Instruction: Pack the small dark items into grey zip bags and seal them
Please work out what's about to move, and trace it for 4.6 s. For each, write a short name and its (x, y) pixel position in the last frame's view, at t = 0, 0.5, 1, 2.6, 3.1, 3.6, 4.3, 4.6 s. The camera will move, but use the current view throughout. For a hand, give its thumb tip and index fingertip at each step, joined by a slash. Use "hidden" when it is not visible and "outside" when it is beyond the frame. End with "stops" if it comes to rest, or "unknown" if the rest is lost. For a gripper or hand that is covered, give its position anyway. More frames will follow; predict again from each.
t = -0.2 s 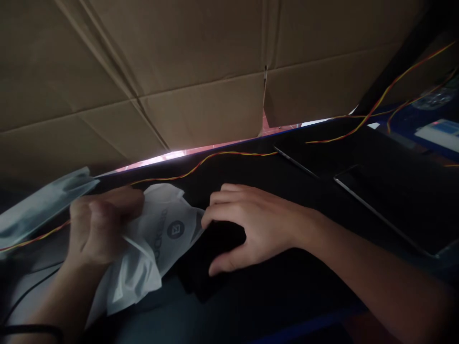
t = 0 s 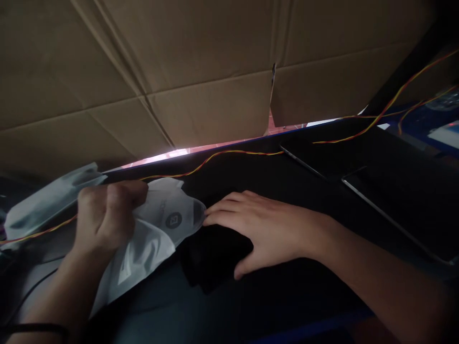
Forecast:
grey translucent zip bag with barcode label: (146, 241) (145, 235) (166, 248) (201, 265) (211, 264) (207, 244) (207, 251) (215, 268)
small black cloth garment: (214, 253) (217, 193) (197, 229) hidden hidden hidden hidden hidden
left hand: (118, 184)/(124, 220) (141, 177)/(138, 210) (179, 192)/(170, 220) (218, 256)/(241, 209) (213, 253)/(233, 213) (207, 231)/(219, 190) (203, 245)/(220, 197) (206, 242)/(229, 210)
right hand: (233, 277)/(206, 230) (234, 195)/(222, 184) (211, 236)/(202, 225) (189, 285)/(179, 284) (197, 271)/(191, 254) (219, 235)/(207, 216) (231, 187)/(227, 185) (230, 184)/(236, 186)

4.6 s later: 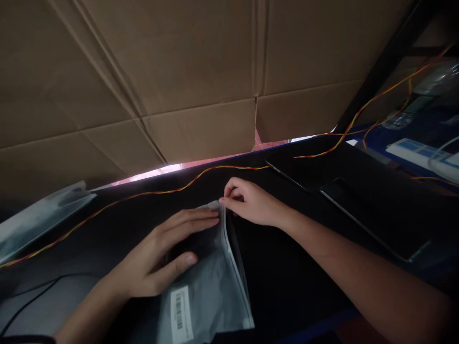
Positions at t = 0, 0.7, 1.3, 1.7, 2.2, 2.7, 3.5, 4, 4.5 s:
grey translucent zip bag with barcode label: (206, 282) (196, 290) (188, 289) (195, 292) (196, 294) (203, 288) (158, 277) (107, 293) (24, 318)
small black cloth garment: hidden (216, 267) (215, 276) (220, 279) (221, 274) hidden hidden hidden hidden
left hand: (198, 257)/(218, 224) (194, 214)/(191, 222) (188, 213)/(183, 222) (202, 224)/(199, 233) (198, 214)/(193, 229) (193, 213)/(182, 232) (170, 201)/(171, 204) unknown
right hand: (220, 200)/(226, 200) (204, 228)/(216, 233) (203, 268)/(200, 232) (196, 244)/(213, 238) (197, 220)/(216, 232) (201, 232)/(222, 238) (192, 322)/(202, 325) (207, 232)/(229, 242) (214, 216)/(218, 221)

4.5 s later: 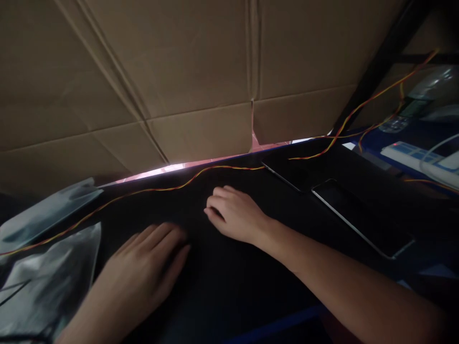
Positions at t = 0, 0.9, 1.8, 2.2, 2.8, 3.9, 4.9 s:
grey translucent zip bag with barcode label: (50, 282) (50, 282) (50, 282) (114, 257) (184, 223) (203, 242) (178, 246)
left hand: (190, 241)/(192, 233) (215, 228)/(208, 196) unknown
right hand: (208, 211)/(212, 216) (210, 224)/(209, 194) unknown

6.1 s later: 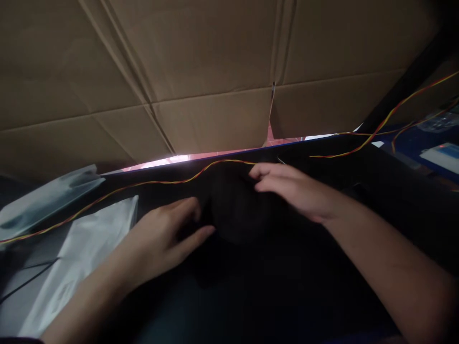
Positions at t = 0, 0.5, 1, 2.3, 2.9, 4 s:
small black cloth garment: (233, 212) (223, 217) (216, 229) (222, 241) (220, 247) (226, 262)
left hand: (212, 228)/(199, 228) (186, 241)/(185, 227) (184, 225)/(190, 217) (188, 279)/(192, 269) (197, 220)/(200, 206) (187, 207)/(193, 191)
right hand: (251, 185)/(249, 186) (260, 193)/(258, 192) (244, 231)/(244, 224) (262, 284)/(262, 283) (245, 204)/(235, 199) (250, 191)/(241, 180)

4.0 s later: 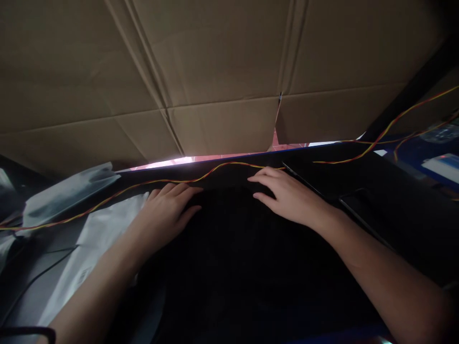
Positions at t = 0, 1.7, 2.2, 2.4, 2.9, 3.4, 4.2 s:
small black cloth garment: (233, 258) (236, 242) (256, 246) (250, 248) (232, 260) (239, 251) (240, 260)
left hand: (197, 204)/(203, 190) (181, 244)/(190, 224) (229, 250)/(222, 232) (212, 245)/(201, 244) (214, 251)/(198, 253) (213, 226)/(196, 239) (174, 204)/(162, 207)
right hand: (257, 191)/(248, 181) (298, 226)/(290, 221) (315, 229)/(330, 221) (327, 220)/(341, 216) (271, 242)/(263, 224) (284, 233)/(295, 232) (247, 215)/(246, 225)

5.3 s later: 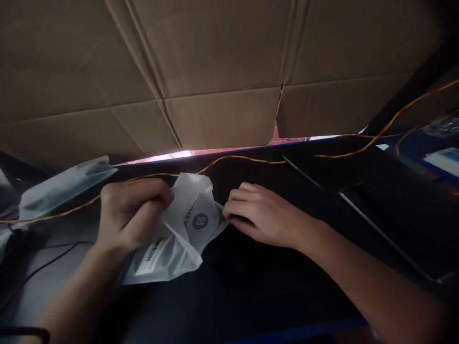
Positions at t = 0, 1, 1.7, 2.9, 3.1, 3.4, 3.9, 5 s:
grey translucent zip bag with barcode label: (176, 232) (180, 245) (188, 253) (219, 234) (218, 245) (216, 234) (216, 238) (214, 277)
small black cloth garment: (242, 253) (214, 221) (224, 226) hidden hidden hidden hidden hidden
left hand: (164, 200)/(166, 214) (194, 191)/(187, 215) (214, 208)/(213, 227) (239, 251)/(258, 211) (226, 242)/(242, 199) (219, 243)/(229, 191) (227, 254)/(238, 196) (226, 200)/(220, 215)
right hand: (230, 219)/(227, 224) (232, 226)/(214, 208) (211, 274)/(204, 253) (203, 256)/(198, 239) (222, 258)/(209, 244) (232, 250)/(217, 228) (214, 253)/(206, 241) (228, 221)/(236, 222)

